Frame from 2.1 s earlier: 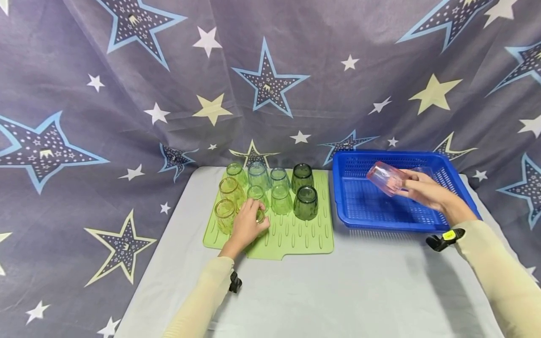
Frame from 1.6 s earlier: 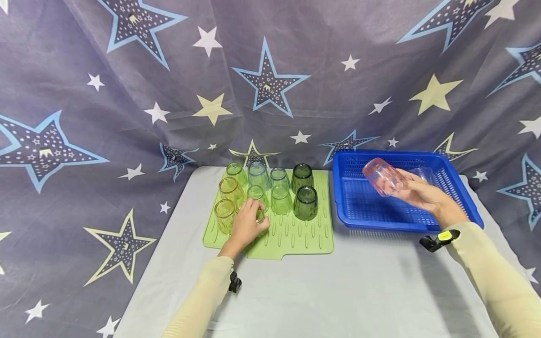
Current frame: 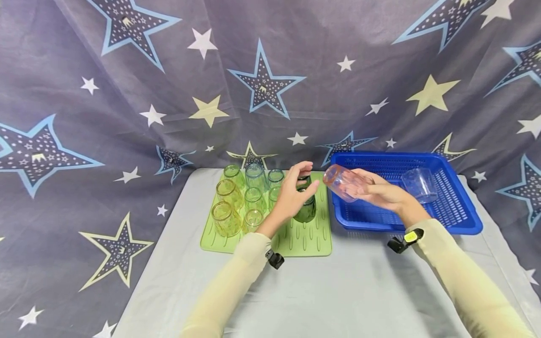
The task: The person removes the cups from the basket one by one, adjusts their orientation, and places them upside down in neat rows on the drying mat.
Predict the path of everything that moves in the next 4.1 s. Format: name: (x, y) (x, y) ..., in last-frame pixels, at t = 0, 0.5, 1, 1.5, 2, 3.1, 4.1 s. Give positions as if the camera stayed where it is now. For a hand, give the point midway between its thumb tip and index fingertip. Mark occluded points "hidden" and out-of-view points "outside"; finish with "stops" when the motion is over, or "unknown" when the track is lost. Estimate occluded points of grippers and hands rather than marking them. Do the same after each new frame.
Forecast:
pink translucent cup: (342, 183) (338, 185) (333, 186) (329, 186) (326, 186) (290, 207) (285, 223)
left hand: (308, 172) (320, 164) (327, 167) (324, 169) (318, 169) (292, 201) (287, 219)
right hand: (343, 182) (336, 183) (330, 184) (326, 185) (324, 186) (382, 172) (407, 181)

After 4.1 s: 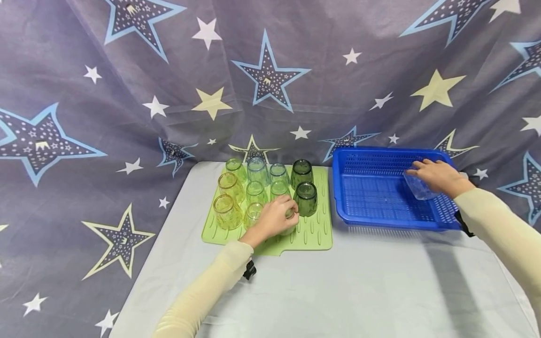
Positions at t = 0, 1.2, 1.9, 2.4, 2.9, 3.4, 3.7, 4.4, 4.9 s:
clear plastic cup: (420, 184) (417, 184) (411, 186) (409, 189) (410, 188) (410, 181) (410, 180) (404, 172) (382, 168)
right hand: (409, 177) (406, 179) (402, 186) (405, 189) (406, 188) (404, 182) (402, 178) (397, 170) (377, 164)

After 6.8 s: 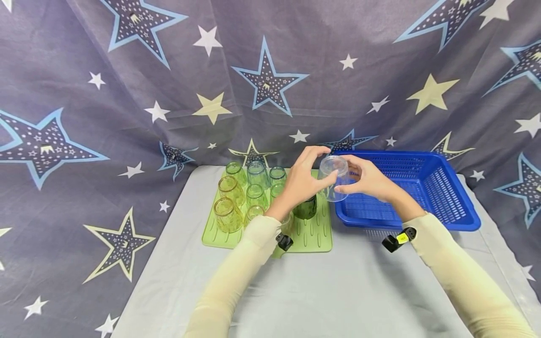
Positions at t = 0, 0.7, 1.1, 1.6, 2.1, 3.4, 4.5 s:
clear plastic cup: (334, 177) (330, 180) (329, 180) (326, 181) (325, 181) (320, 187) (315, 204)
left hand: (326, 162) (333, 165) (332, 167) (329, 166) (329, 167) (323, 175) (319, 193)
right hand: (327, 174) (319, 177) (318, 178) (317, 177) (316, 177) (313, 184) (363, 163)

